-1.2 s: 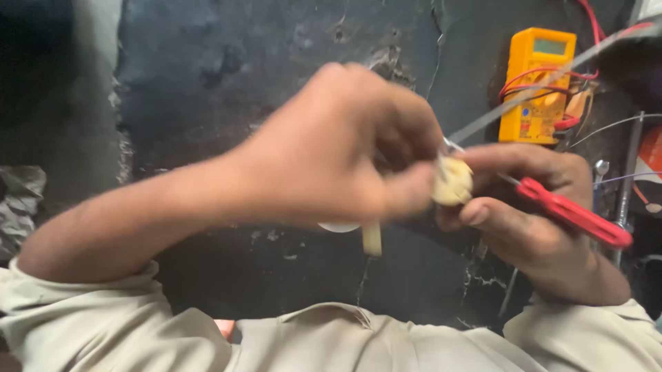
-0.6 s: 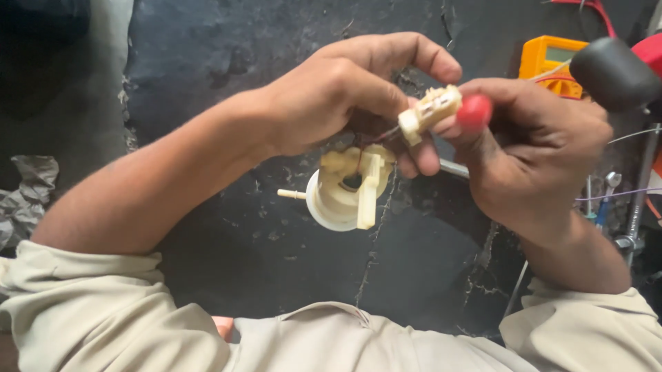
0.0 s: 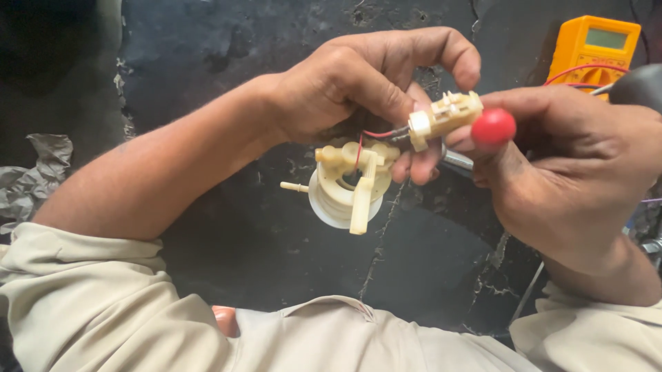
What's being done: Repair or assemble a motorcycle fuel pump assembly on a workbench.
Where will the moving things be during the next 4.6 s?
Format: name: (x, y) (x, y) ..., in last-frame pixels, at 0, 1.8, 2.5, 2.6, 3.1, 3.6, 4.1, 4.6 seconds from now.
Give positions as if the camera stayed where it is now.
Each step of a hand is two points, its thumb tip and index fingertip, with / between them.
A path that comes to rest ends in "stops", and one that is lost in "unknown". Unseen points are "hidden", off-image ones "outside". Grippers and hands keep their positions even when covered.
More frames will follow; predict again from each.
cream fuel pump level sender with float arm: (445, 117) (455, 123) (464, 122) (465, 121) (494, 138) (492, 148) (486, 132) (491, 141)
red-handled flat screwdriver: (493, 128) hidden (596, 201) (614, 199) (613, 209) (578, 222) (583, 220) (583, 224)
left hand: (405, 120)/(457, 87) (425, 111)/(495, 108) (432, 101)/(506, 98) (434, 103)/(505, 100) (440, 119)/(510, 119) (436, 127)/(507, 131) (449, 96)/(457, 103) (447, 110)/(458, 124)
right hand: (466, 129)/(468, 117) (653, 203)/(644, 171) (587, 301)/(536, 198) (609, 297)/(553, 195) (594, 297)/(546, 198) (559, 305)/(515, 218) (563, 306)/(515, 218) (568, 313)/(518, 225)

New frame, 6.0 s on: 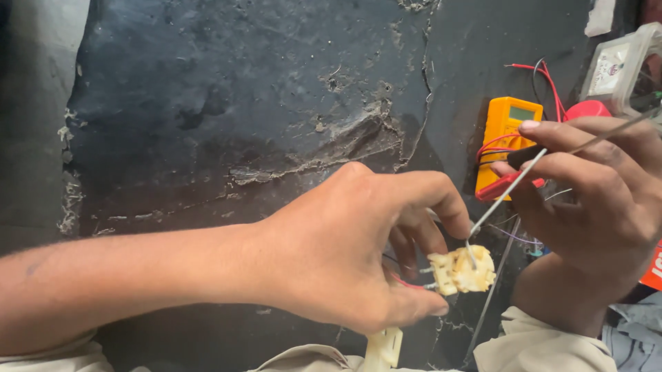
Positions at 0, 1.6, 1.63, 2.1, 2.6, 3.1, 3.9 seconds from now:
cream fuel pump level sender with float arm: (462, 270) (457, 278) (457, 278) (435, 265) (444, 271) (438, 285) (463, 305)
red-handled flat screwdriver: (548, 165) (543, 188) (544, 188) (554, 190) (578, 285) (561, 291) (453, 307)
left hand: (430, 311)/(454, 237) (427, 278)/(410, 249) (426, 276)/(410, 249) (433, 292)/(448, 234) (432, 298)/(451, 259) (426, 313)/(453, 277) (438, 332)/(489, 294)
right hand: (508, 162)/(545, 159) (536, 163)/(572, 173) (536, 163)/(572, 174) (516, 170)/(553, 176) (579, 307)/(614, 293) (539, 299)/(587, 291) (522, 337)/(496, 293)

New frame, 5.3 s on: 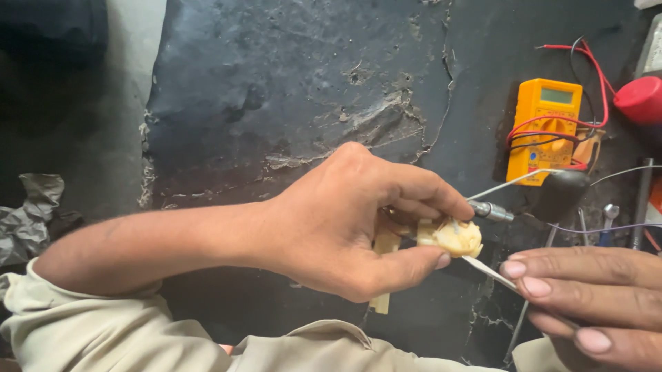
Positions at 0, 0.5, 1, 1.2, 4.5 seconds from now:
cream fuel pump level sender with float arm: (451, 237) (451, 224) (449, 222) (450, 218) (477, 228)
red-handled flat screwdriver: (512, 286) (542, 312) (555, 305) (542, 318) hidden
left hand: (430, 258)/(466, 215) (436, 253)/(462, 204) (436, 250)/(458, 209) (437, 245)/(459, 199) (417, 241)/(474, 200)
right hand: (552, 308)/(579, 291) (552, 329)/(529, 269) (527, 300)/(517, 252) (522, 307)/(508, 257) outside

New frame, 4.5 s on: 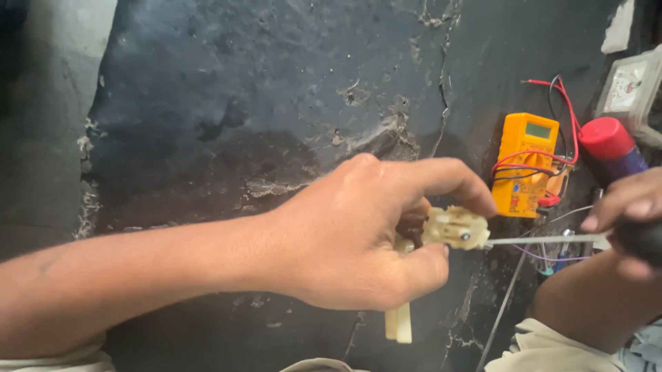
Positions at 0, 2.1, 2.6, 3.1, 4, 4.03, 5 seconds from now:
cream fuel pump level sender with float arm: (456, 228) (467, 252) (466, 248) (470, 258) (475, 272) (475, 271) (472, 289)
red-handled flat screwdriver: hidden hidden hidden (563, 291) (523, 285) (521, 284) (563, 313)
left hand: (426, 260)/(478, 212) (446, 272)/(495, 242) (443, 268)/(486, 238) (453, 278)/(463, 244) (457, 292)/(471, 247) (457, 291)/(470, 246) (440, 305)/(495, 279)

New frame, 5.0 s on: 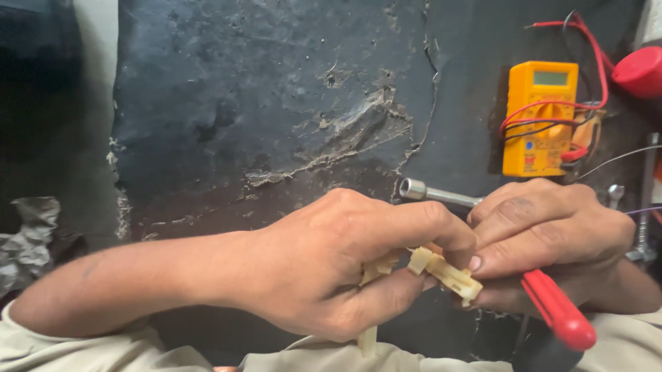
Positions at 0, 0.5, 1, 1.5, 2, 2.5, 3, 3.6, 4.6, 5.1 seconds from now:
cream fuel pump level sender with float arm: (446, 274) (464, 288) (459, 275) (444, 274) (447, 284) (448, 284) (448, 278) (446, 279) (441, 277) (444, 283)
red-handled flat screwdriver: (548, 300) (552, 316) (561, 299) (591, 316) (609, 323) (609, 330) (600, 323) (600, 314) (592, 323) (587, 328)
left hand: (406, 289)/(464, 263) (416, 290)/(469, 282) (421, 286)/(465, 257) (415, 296)/(449, 256) (422, 305)/(451, 267) (421, 307)/(451, 264) (425, 307)/(451, 256) (422, 308)/(450, 261) (419, 305)/(445, 259) (421, 311)/(451, 265)
right hand: (469, 292)/(478, 256) (480, 294)/(494, 279) (510, 289)/(502, 258) (661, 307)/(644, 298) (621, 320)/(624, 307) (613, 344)/(634, 322) (615, 338)/(617, 313) (607, 324)/(616, 313) unknown

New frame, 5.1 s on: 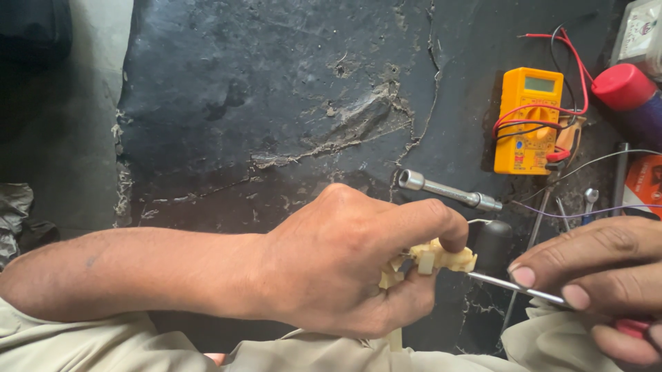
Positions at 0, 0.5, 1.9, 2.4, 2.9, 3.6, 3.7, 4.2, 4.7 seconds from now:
cream fuel pump level sender with float arm: (446, 258) (456, 270) (447, 259) (455, 268) (451, 265) (452, 267) (452, 267) (450, 272) (443, 261)
red-handled flat screwdriver: (569, 304) (545, 344) hidden hidden (539, 326) (545, 318) (545, 316) (542, 324) hidden
left hand: (424, 286)/(452, 241) (426, 288)/(463, 256) (425, 280)/(450, 242) (428, 285)/(454, 254) (429, 285)/(453, 254) (427, 283)/(460, 255) (427, 282)/(461, 254) (425, 293)/(449, 261) (420, 280)/(429, 245)
right hand: (585, 329)/(583, 295) (575, 311)/(567, 312) unknown

